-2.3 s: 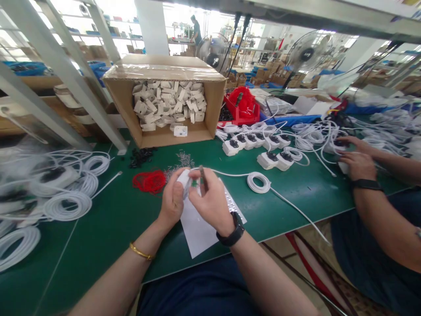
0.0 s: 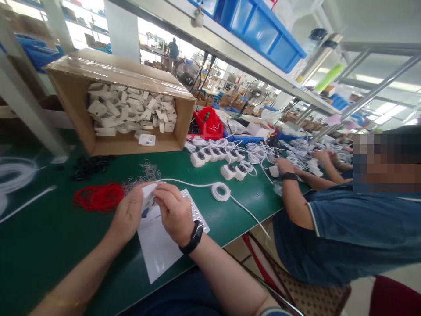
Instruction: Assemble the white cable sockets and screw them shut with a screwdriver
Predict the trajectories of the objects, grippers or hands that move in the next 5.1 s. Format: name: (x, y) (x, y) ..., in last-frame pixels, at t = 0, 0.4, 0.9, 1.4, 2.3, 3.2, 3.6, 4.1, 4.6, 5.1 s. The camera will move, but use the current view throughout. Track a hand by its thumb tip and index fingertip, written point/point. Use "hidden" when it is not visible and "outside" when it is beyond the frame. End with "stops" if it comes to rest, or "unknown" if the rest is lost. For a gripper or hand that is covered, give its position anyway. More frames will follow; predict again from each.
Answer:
white square socket cover: (149, 195) (150, 196) (149, 196) (147, 198) (145, 200) (141, 203) stops
label sticker with blue dots: (149, 205) (150, 202) (150, 202) (148, 205) (145, 207) (143, 208) (143, 209) (142, 209) (142, 210) (138, 211)
dark metal tweezers: (166, 202) (165, 206) hidden hidden (159, 190) (167, 194) (162, 197) (168, 192) (167, 192) (164, 195)
left hand: (141, 188)/(155, 186) (145, 186)/(160, 187) (146, 187)/(158, 199) (147, 187)/(153, 206) (147, 185)/(150, 205) (142, 183)/(153, 202) (142, 183)/(153, 202) (142, 183)/(150, 205) (142, 184)/(154, 204) (140, 184)/(154, 204)
right hand: (159, 199)/(150, 193) (159, 197)/(153, 197) (161, 197)/(157, 203) (155, 198)/(158, 202) (156, 200)/(155, 201) (153, 201)/(155, 198) (154, 201)/(154, 199) (151, 203)/(157, 199) (151, 204)/(156, 202) (150, 205)/(154, 206)

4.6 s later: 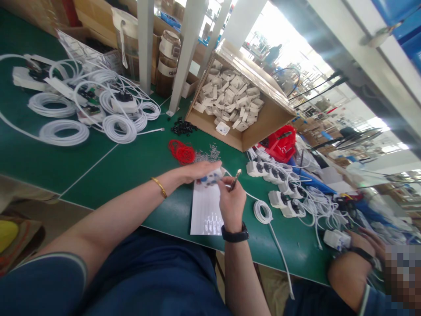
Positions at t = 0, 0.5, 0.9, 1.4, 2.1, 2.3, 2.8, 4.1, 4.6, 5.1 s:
dark metal tweezers: (235, 180) (236, 181) (234, 179) (227, 182) (227, 182) (227, 182) (227, 184) (225, 185) stops

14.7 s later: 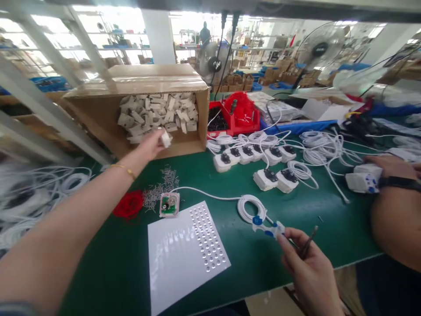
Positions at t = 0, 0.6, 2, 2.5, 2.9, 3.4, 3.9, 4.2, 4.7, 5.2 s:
white square socket cover: (166, 139) (151, 257) (146, 254) (160, 250) (179, 259) (179, 265) (180, 262) (181, 264) stops
label sticker with blue dots: (268, 227) (229, 241) (200, 251) (195, 257) (174, 273) (172, 276) (174, 270) (174, 273) (176, 272) (178, 270)
dark metal tweezers: (307, 244) (266, 245) (230, 238) (223, 239) (194, 232) (187, 231) (192, 226) (191, 228) (192, 228) (194, 227)
left hand: (159, 131)/(165, 135) (145, 290)/(146, 240) (134, 228)/(168, 240) (148, 231)/(175, 238) (169, 241)/(193, 246) (168, 246)/(192, 248) (168, 250)/(190, 249) (170, 255)/(190, 250) (170, 263)/(189, 248) (168, 269)/(187, 254)
right hand: (278, 237)/(282, 234) (240, 247)/(247, 241) (211, 253)/(219, 247) (204, 255)/(212, 248) (187, 253)/(190, 255) (183, 251)/(187, 258) (185, 247)/(189, 252) (185, 247)/(189, 253) (189, 247)/(190, 253) (189, 246)/(190, 252)

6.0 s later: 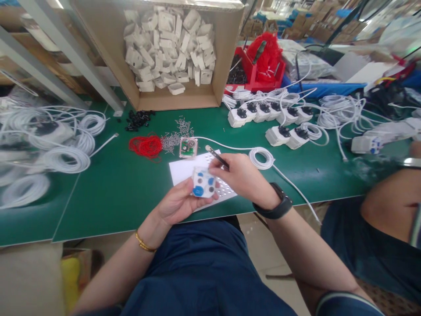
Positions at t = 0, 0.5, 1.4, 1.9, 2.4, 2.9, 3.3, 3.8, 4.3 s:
white square socket cover: (204, 184) (202, 184) (202, 185) (201, 185) (204, 186) (200, 179) stops
label sticker with blue dots: (204, 184) (202, 184) (202, 185) (201, 186) (204, 187) (200, 179) stops
dark metal tweezers: (219, 159) (219, 162) (216, 162) (220, 164) (219, 161) (218, 179) stops
left hand: (197, 182)/(209, 176) (194, 181)/(208, 175) (194, 182)/(207, 175) (194, 184)/(207, 177) (198, 182)/(210, 174) (191, 176)/(202, 166) (194, 181)/(201, 167) (197, 188)/(202, 166) (192, 178)/(201, 162)
right hand: (213, 170)/(212, 174) (213, 169)/(212, 173) (211, 169)/(211, 173) (211, 170)/(206, 164) (205, 171)/(205, 165) (199, 197)/(204, 162) (199, 197)/(203, 164) (197, 195)/(201, 162) (201, 192)/(202, 159)

